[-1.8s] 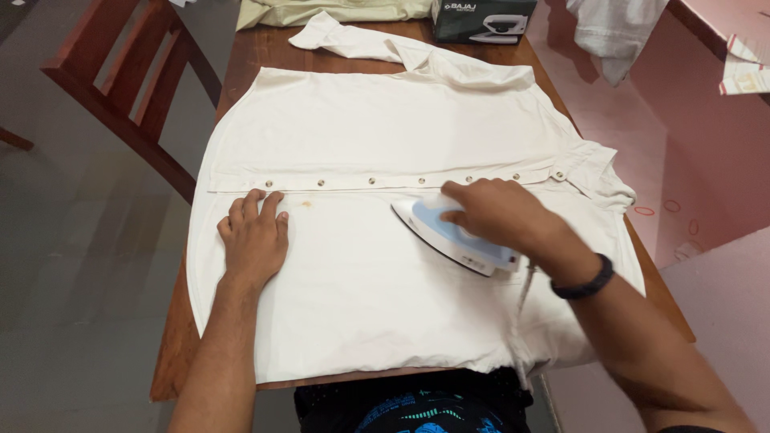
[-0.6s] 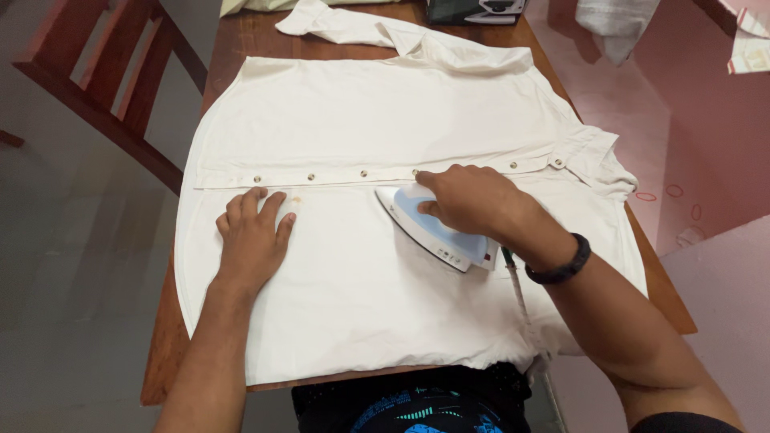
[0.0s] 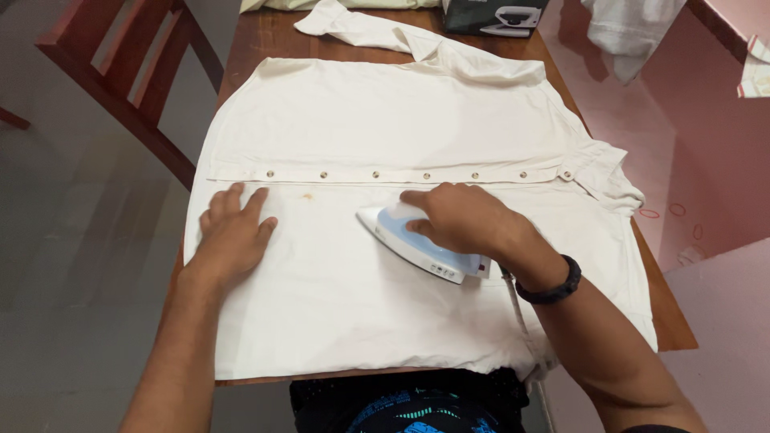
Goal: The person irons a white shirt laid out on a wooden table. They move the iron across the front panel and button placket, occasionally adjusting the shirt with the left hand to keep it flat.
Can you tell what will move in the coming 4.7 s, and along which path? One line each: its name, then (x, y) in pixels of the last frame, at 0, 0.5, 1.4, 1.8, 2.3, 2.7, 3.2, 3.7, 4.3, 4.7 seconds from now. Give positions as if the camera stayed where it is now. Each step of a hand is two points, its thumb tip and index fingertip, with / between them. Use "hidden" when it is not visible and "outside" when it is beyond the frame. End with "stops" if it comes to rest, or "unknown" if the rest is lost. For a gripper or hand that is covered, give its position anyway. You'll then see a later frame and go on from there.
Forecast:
white and blue electric iron: (423, 241) (403, 324) (455, 316) (455, 316) (458, 313) (404, 311) (414, 293) (433, 305) (460, 304) (488, 299)
left hand: (271, 220)/(261, 193) (292, 221)/(271, 192) (288, 228)/(269, 198) (288, 223)/(271, 194) (312, 286)/(297, 249) (298, 290)/(291, 257) (303, 292)/(287, 256) (308, 296)/(285, 257) stops
right hand: (413, 229)/(406, 200) (408, 336)/(378, 298) (526, 226)/(541, 182) (524, 208)/(537, 170) (446, 305)/(436, 255) (387, 310)/(376, 288) (392, 292)/(418, 274) (413, 313)/(436, 292) (444, 305)/(466, 286) (477, 306)/(489, 273)

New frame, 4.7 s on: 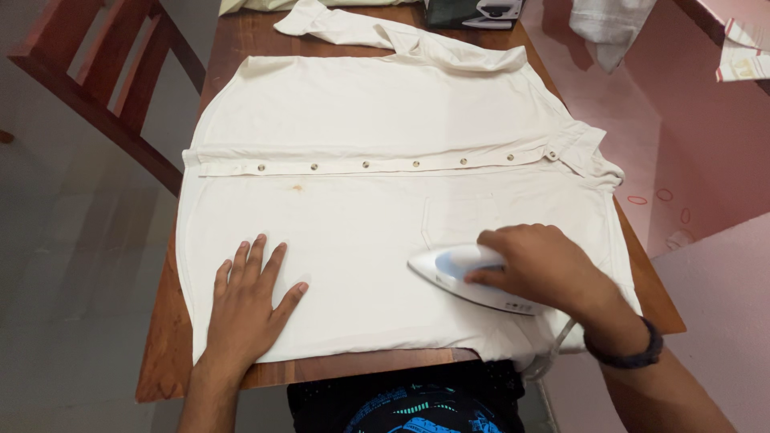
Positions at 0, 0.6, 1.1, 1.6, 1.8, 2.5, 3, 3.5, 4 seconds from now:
white and blue electric iron: (481, 278) (517, 271) (531, 266) (556, 244) (571, 229) (413, 123) (409, 133) (410, 131) (391, 133)
left hand: (303, 286)/(279, 250) (303, 287)/(279, 251) (303, 287)/(280, 251) (303, 287)/(280, 251) (302, 289)/(279, 251) (336, 169)/(325, 147) (336, 175)/(324, 157) (332, 169)/(300, 141) (333, 173)/(289, 138)
right hand: (470, 283)/(480, 251) (505, 270)/(523, 247) (515, 260)/(549, 251) (536, 226)/(576, 230) (554, 210)/(593, 216) (409, 135)/(426, 102) (403, 139)/(410, 103) (400, 138)/(413, 100) (379, 140)/(391, 104)

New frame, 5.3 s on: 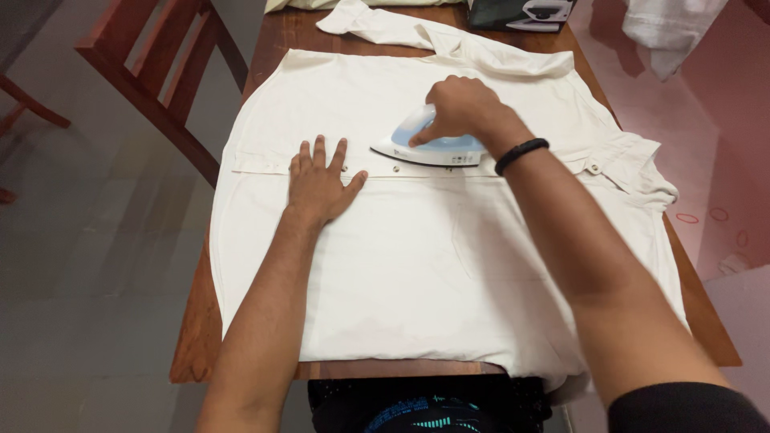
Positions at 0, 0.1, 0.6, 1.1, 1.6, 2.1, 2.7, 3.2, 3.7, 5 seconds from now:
white and blue electric iron: (431, 138) (441, 137) (470, 136) (492, 134) (497, 138) (508, 134) (524, 132) (547, 125) (438, 132) (456, 132)
left hand: (364, 175)/(341, 141) (363, 176)/(342, 141) (363, 175)/(353, 140) (360, 178)/(348, 161) (355, 176)/(331, 158) (354, 174)/(319, 145) (357, 178)/(310, 144) (341, 163)/(298, 140) (331, 163)/(312, 130) (336, 163)/(314, 140)
right hand: (417, 150)/(434, 106) (426, 143)/(451, 110) (445, 134)/(478, 106) (462, 121)/(503, 105) (470, 128)/(509, 103) (480, 116)/(528, 110) (498, 104)/(547, 101) (527, 99)/(575, 92) (412, 127)/(449, 108) (429, 121)/(471, 107)

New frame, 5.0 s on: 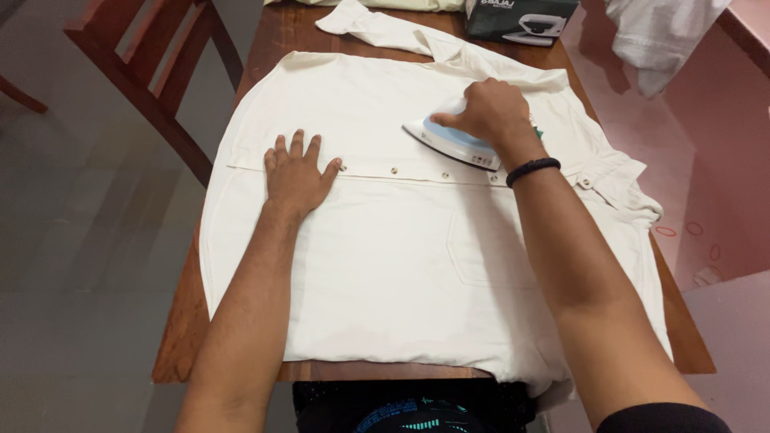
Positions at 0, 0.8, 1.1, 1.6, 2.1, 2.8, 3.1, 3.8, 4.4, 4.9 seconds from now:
white and blue electric iron: (458, 137) (502, 134) (511, 136) (526, 112) (419, 237) (432, 225) (451, 225) (495, 234) (546, 240) (594, 233)
right hand: (433, 124)/(474, 113) (474, 114)/(522, 112) (488, 121)/(533, 112) (505, 95)/(556, 94) (379, 242)/(437, 219) (400, 211)/(458, 209) (422, 213)/(479, 212) (473, 232)/(511, 214) (521, 235)/(567, 226) (574, 224)/(619, 219)

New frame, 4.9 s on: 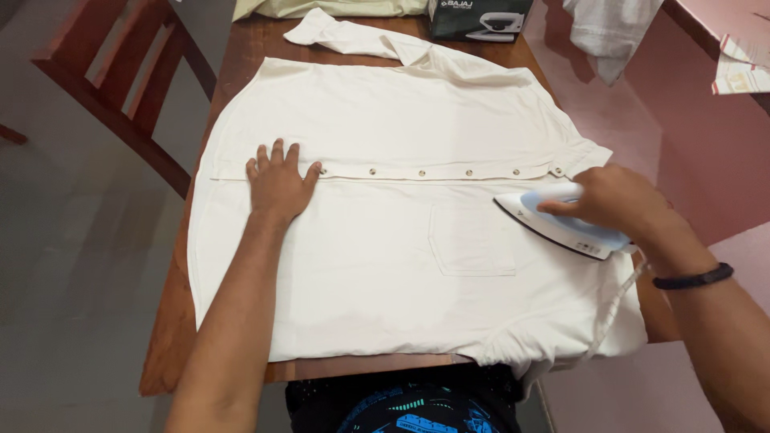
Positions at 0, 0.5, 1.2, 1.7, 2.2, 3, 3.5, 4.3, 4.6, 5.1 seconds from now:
white and blue electric iron: (563, 219) (509, 207) (340, 208) (349, 207) (370, 213) (381, 215) (405, 220) (495, 235) (525, 231) (573, 231)
left hand: (318, 166)/(293, 146) (283, 178)/(268, 159) (272, 175)/(268, 161) (274, 179)/(266, 162) stops
right hand: (543, 212)/(585, 205) (489, 205)/(520, 182) (323, 214)/(340, 182) (334, 212)/(345, 177) (358, 218)/(369, 184) (369, 218)/(381, 180) (394, 222)/(406, 195) (476, 233)/(501, 213) (505, 227)/(534, 208) (552, 222)/(583, 206)

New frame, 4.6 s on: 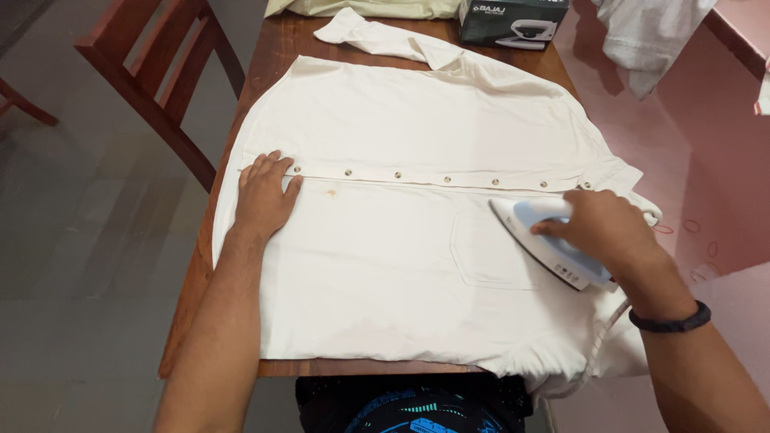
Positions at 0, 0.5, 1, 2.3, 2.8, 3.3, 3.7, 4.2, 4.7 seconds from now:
white and blue electric iron: (552, 241) (602, 244) (568, 229) (404, 264) (437, 306) (345, 198) (336, 203) (335, 203) (395, 216)
left hand: (299, 178)/(289, 161) (300, 178)/(291, 161) (312, 190)/(293, 166) (314, 189)/(292, 164) (309, 187)/(287, 161) (285, 174)/(289, 163) (281, 176)/(287, 163) (262, 176)/(266, 165) (278, 182)/(269, 163)
right hand: (532, 236)/(563, 218) (580, 233)/(613, 219) (548, 221)/(564, 191) (399, 278)/(409, 247) (432, 311)/(415, 268) (335, 171)/(322, 144) (325, 169)/(320, 163) (326, 171)/(323, 167) (383, 189)/(372, 163)

